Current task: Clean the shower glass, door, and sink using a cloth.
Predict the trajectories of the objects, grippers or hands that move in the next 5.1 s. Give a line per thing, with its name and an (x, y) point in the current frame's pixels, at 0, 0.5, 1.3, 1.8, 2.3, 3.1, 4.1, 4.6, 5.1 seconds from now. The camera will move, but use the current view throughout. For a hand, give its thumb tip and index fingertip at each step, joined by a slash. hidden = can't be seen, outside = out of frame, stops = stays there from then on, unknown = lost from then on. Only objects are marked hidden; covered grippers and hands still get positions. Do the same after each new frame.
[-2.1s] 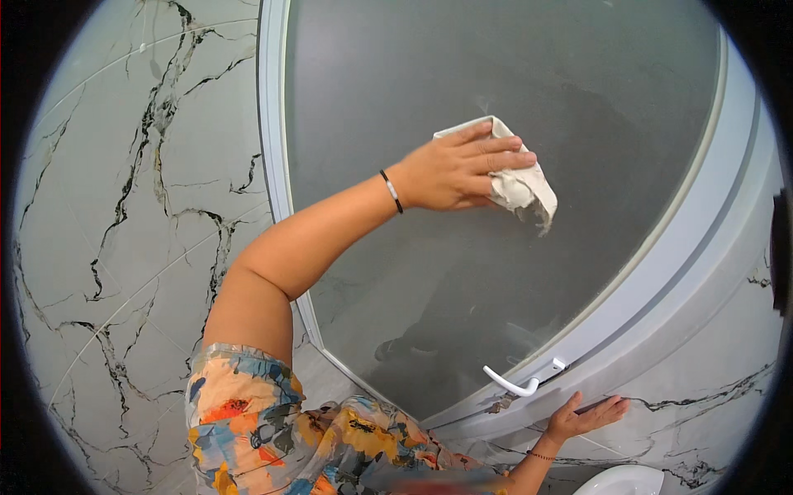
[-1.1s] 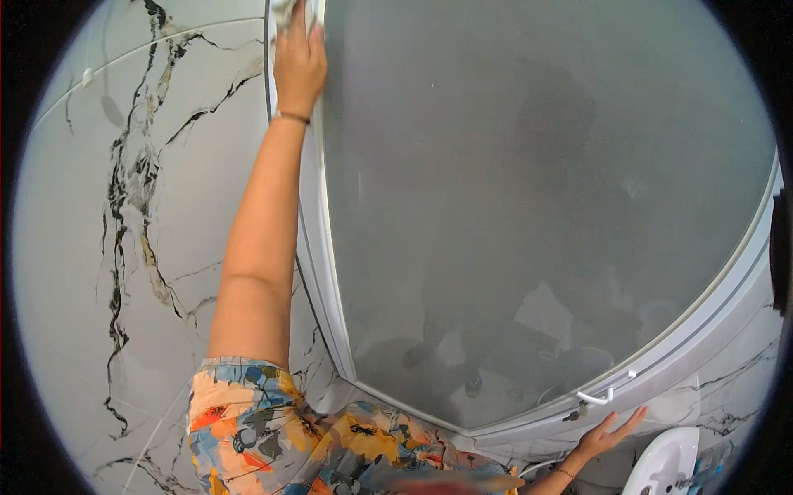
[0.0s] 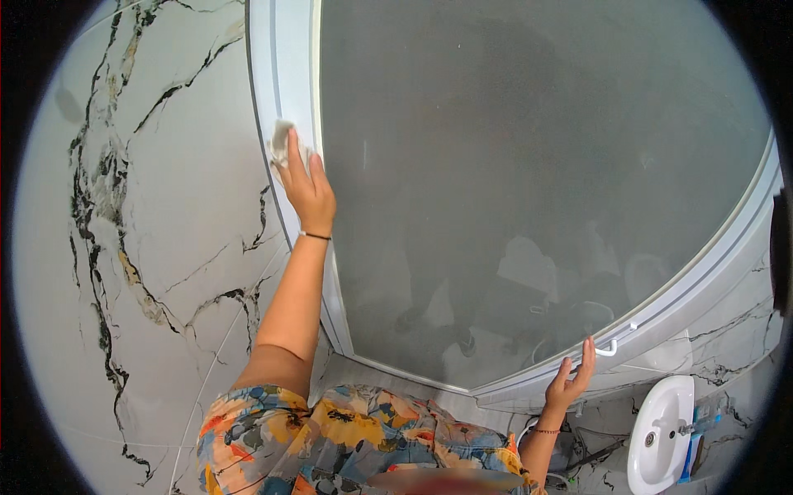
white cleaning cloth: (287, 144) (449, 308) (704, 245) (618, 126) (474, 177) (536, 34) (712, 254) (738, 204) (635, 349)
left hand: (317, 160)/(296, 135) (434, 325)/(439, 297) (369, 245)/(342, 212) (338, 232)/(315, 209) (346, 236)/(330, 211) (341, 236)/(318, 212) (339, 233)/(314, 206) (456, 307)/(430, 265) (546, 353)/(554, 318)
right hand: (570, 359)/(586, 342) (471, 349)/(493, 319) (702, 228)/(722, 235) (613, 153)/(609, 119) (474, 210)/(455, 189) (530, 69)/(509, 31) (700, 255)/(717, 242) (719, 216)/(741, 196) (635, 354)/(646, 337)

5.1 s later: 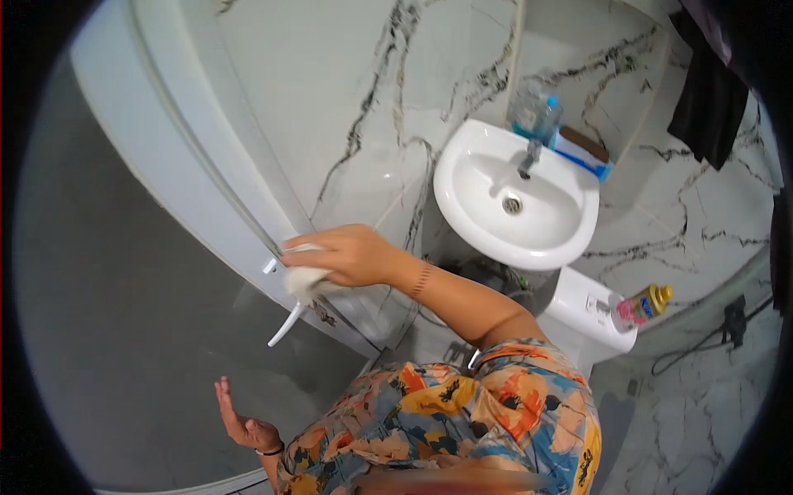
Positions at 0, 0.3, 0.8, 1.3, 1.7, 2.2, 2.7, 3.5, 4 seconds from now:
white cleaning cloth: (306, 275) (531, 236) (480, 233) (489, 238) (512, 248) (593, 185) (551, 175) (556, 245) (509, 254)
left hand: (248, 420)/(217, 392) (260, 425)/(262, 391) (278, 429)/(288, 408) (348, 364)/(356, 353) (445, 280)/(453, 269) (483, 219)/(485, 205) (485, 226)/(485, 221) stops
right hand: (319, 270)/(294, 254) (524, 246)/(524, 224) (462, 244)/(462, 221) (485, 234)/(489, 229) (513, 252)/(514, 241) (596, 194)/(601, 179) (540, 188)/(542, 168) (559, 261)/(557, 240) (495, 271)/(493, 249)

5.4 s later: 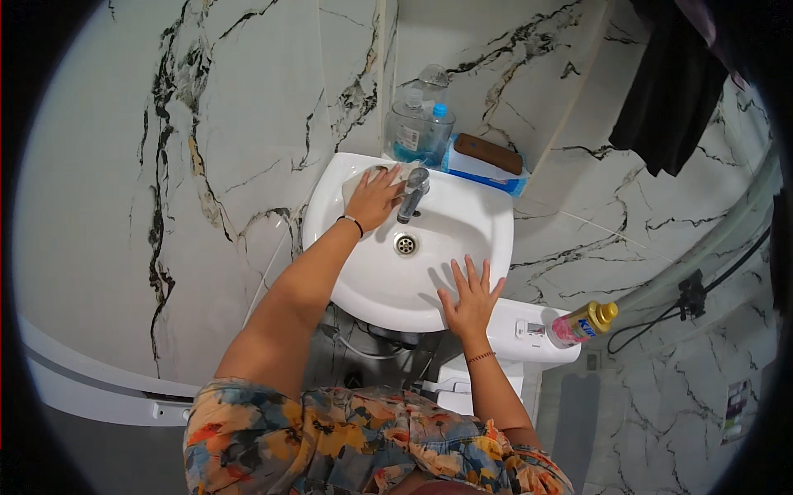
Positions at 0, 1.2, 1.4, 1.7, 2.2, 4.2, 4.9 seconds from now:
white cleaning cloth: (387, 176) (353, 159) (352, 177) (346, 226) (366, 230) (358, 164) (356, 223)
left hand: (393, 199)/(401, 183) (356, 177)/(358, 154) (349, 199)/(353, 175) (347, 241)/(355, 224) (360, 214)/(364, 213) (359, 184)/(364, 161) (349, 236)/(353, 214)
right hand: (441, 291)/(455, 264) (443, 292)/(449, 275) (443, 290)/(449, 273) (443, 289)/(449, 273) (441, 289)/(448, 275) stops

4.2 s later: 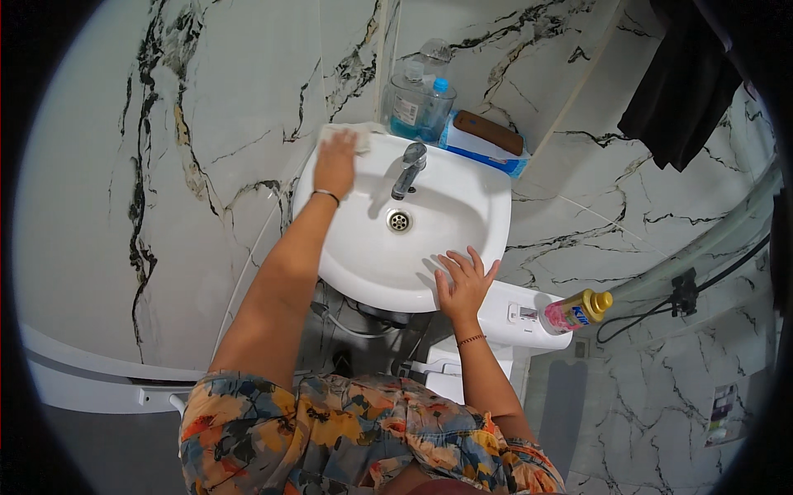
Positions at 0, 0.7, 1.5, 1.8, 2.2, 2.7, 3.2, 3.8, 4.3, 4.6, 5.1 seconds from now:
white cleaning cloth: (348, 137) (344, 198) (379, 232) (413, 265) (406, 260) (454, 215) (467, 184) (412, 285) (406, 297) (445, 221) (391, 262)
left hand: (349, 158)/(354, 135) (337, 211)/(342, 189) (380, 248)/(385, 230) (427, 281)/(428, 271) (353, 232)/(355, 211) (357, 238)/(355, 233) stops
right hand: (438, 272)/(441, 260) (434, 268)/(438, 258) (434, 269)/(437, 258) (433, 269)/(443, 251) (376, 280)/(376, 254) (458, 205)/(464, 204) (456, 199)/(456, 174) (417, 303)/(412, 278) (419, 306)/(409, 284) (455, 238)/(441, 219) (400, 272)/(387, 258)

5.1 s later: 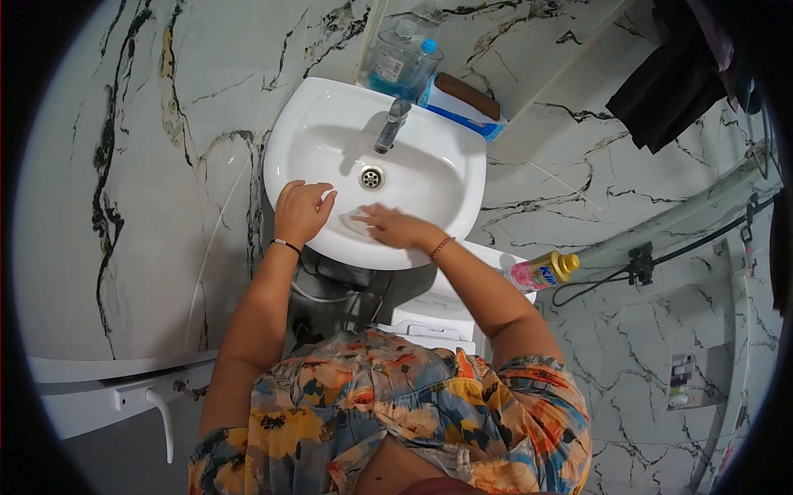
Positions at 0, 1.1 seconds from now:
white cleaning cloth: (363, 222) (429, 138)
right hand: (373, 231)/(359, 217) (432, 156)/(426, 133)

